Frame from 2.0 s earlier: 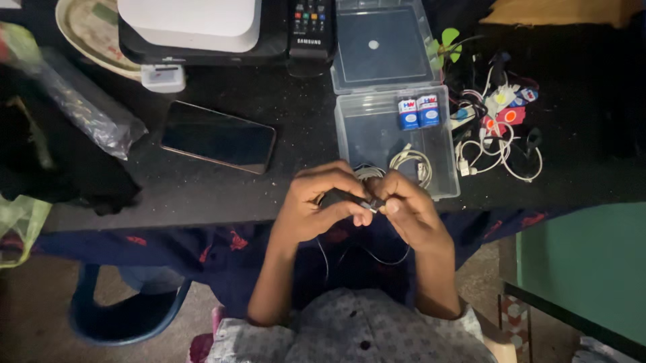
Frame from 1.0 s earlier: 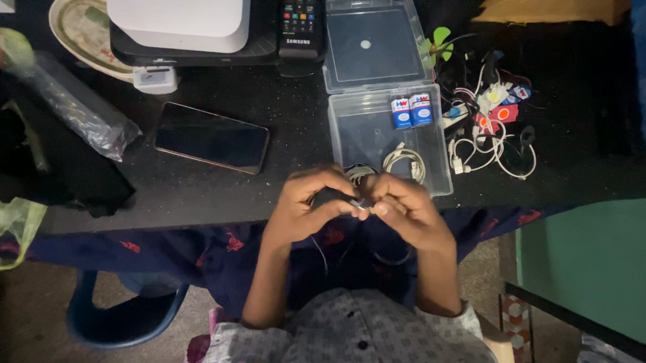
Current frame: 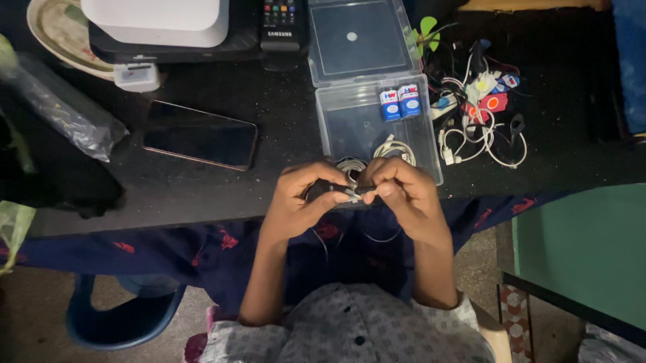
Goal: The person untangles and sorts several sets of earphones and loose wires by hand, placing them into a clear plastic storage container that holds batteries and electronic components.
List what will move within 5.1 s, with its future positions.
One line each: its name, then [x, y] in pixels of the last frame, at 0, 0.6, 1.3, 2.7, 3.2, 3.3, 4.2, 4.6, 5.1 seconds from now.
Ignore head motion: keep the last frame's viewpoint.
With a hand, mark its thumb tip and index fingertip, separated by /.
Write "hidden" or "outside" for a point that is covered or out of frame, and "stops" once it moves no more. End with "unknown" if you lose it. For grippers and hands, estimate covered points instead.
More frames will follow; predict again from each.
black USB cable: [355, 194] [358, 186] [364, 193] [367, 212] [367, 213] [367, 215] [376, 201] [393, 216] [429, 182]
left hand: [348, 196]/[345, 185] [350, 200]/[336, 188] [354, 203]/[342, 197] [358, 225]/[349, 211] [360, 225]/[349, 209] [358, 224]/[348, 208] [354, 208]/[349, 176] [349, 183]/[333, 189] [372, 167]/[368, 156]
right hand: [379, 185]/[378, 193] [380, 178]/[381, 188] [387, 175]/[388, 186] [391, 191]/[382, 205] [391, 194]/[382, 206] [389, 195]/[379, 205] [403, 196]/[396, 194] [496, 148]/[494, 152] [566, 168]/[582, 170]

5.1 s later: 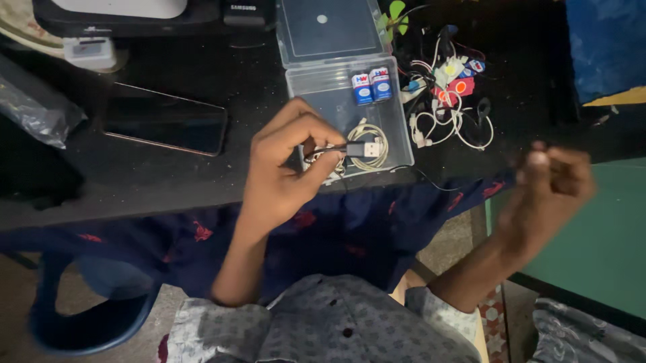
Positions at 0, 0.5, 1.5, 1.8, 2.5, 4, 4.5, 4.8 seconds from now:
black USB cable: [404, 167] [456, 115] [460, 127] [482, 117] [479, 122] [466, 158] [453, 172] [459, 167]
left hand: [345, 152]/[340, 140] [413, 123]/[416, 103] [374, 146]/[381, 117] [369, 141]/[382, 117] [372, 137]/[382, 115] [374, 142]/[376, 126] [376, 141]/[375, 127] [376, 146]/[377, 125]
right hand: [533, 150]/[548, 152] [588, 197]/[599, 178] [481, 89]/[475, 78] [517, 12]/outside [517, 96]/[515, 91] [475, 175]/[480, 167] [444, 213]/[444, 193] [467, 210]/[455, 208]

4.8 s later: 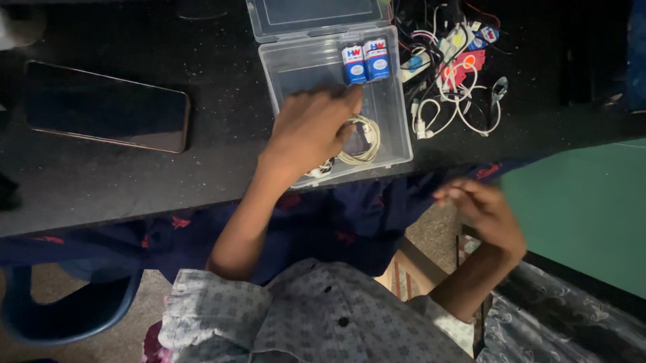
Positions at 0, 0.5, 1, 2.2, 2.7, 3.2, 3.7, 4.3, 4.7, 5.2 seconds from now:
black USB cable: [444, 151] [445, 105] [451, 120] [462, 96] stops
coiled white USB cable: [357, 140] [357, 140] [357, 140] [387, 121] [380, 124] [379, 129] [385, 123] stops
left hand: [351, 130]/[352, 105] [349, 122]/[350, 106] [353, 122]/[356, 108] [363, 115]/[367, 83] [357, 111]/[354, 92] [348, 111]/[354, 105] [360, 109]/[357, 103] [362, 114]/[355, 110] [358, 114]/[358, 102] [368, 104]/[363, 107]
right hand: [450, 197]/[438, 194] [483, 105]/[475, 85] [483, 136]/[497, 131] [397, 106]/[408, 95] [387, 110]/[394, 100] [382, 110]/[389, 103] [393, 104]/[394, 103] [394, 101]/[390, 92] [396, 101]/[394, 96] [394, 99]/[392, 105]

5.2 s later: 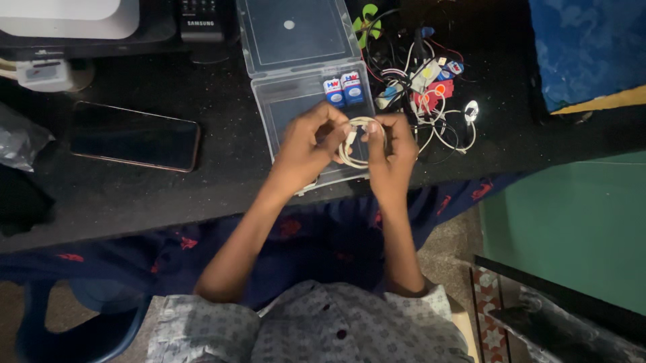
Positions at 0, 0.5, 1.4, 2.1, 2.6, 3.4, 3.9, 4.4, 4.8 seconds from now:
left hand: [350, 127]/[346, 130] [361, 148]/[357, 132] [347, 140]/[346, 127] [340, 135]/[337, 118] [343, 134]/[341, 114] [345, 142]/[348, 120] [339, 141]/[343, 122] [337, 138]/[338, 123] [332, 140]/[326, 131]
right hand: [373, 122]/[372, 127] [375, 125]/[378, 126] [370, 144]/[387, 129] [356, 146]/[363, 133] [368, 133]/[374, 123] [363, 132]/[367, 122] [353, 146]/[359, 124] [353, 136]/[369, 125] [353, 138]/[366, 122]

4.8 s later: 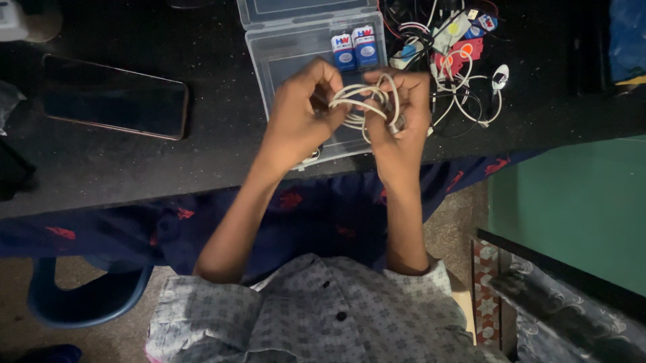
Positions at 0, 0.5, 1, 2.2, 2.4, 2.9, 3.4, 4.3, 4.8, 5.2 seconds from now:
coiled white USB cable: [365, 105] [366, 105] [356, 111] [361, 79] [339, 69] [346, 63] [354, 74] [372, 85] [379, 101] [377, 96]
left hand: [344, 105]/[338, 95] [353, 103]/[351, 97] [340, 106]/[335, 88] [334, 77]/[338, 73] [318, 63]/[321, 69] [325, 66]/[327, 68] [334, 76]/[329, 65] [350, 89]/[348, 80] [356, 99]/[358, 87] [355, 94]/[355, 86]
right hand: [369, 104]/[386, 86] [370, 101]/[387, 89] [362, 109]/[378, 97] [381, 90]/[390, 79] [391, 88]/[394, 83] [369, 112]/[388, 92] [372, 108]/[380, 97] [383, 104]/[393, 89] [379, 110]/[389, 86] [378, 102]/[386, 100]

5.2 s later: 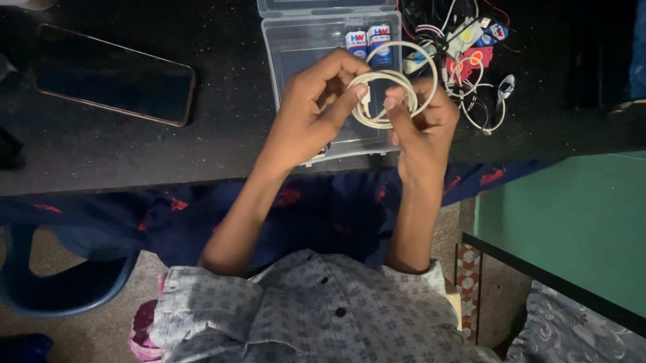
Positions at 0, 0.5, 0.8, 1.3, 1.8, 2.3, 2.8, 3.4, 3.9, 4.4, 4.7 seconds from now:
coiled white USB cable: [389, 94] [357, 84] [362, 77] [364, 67] [353, 69] [357, 71] [365, 78] [375, 102] [377, 120] stops
left hand: [368, 90]/[369, 82] [349, 64]/[354, 57] [349, 62]/[352, 52] [345, 60]/[348, 44] [334, 60]/[343, 46] [331, 62]/[345, 46] [340, 55]/[348, 49] [356, 76]/[366, 59] [363, 82]/[371, 68] [361, 91]/[368, 73] [365, 88]/[371, 71]
right hand: [387, 100]/[396, 98] [414, 89]/[413, 77] [414, 93]/[424, 66] [415, 94]/[427, 60] [432, 93]/[448, 55] [464, 105]/[485, 65] [536, 155]/[583, 116] [552, 162]/[577, 180] [626, 207]/outside [424, 136]/[429, 115] [375, 145]/[373, 119]

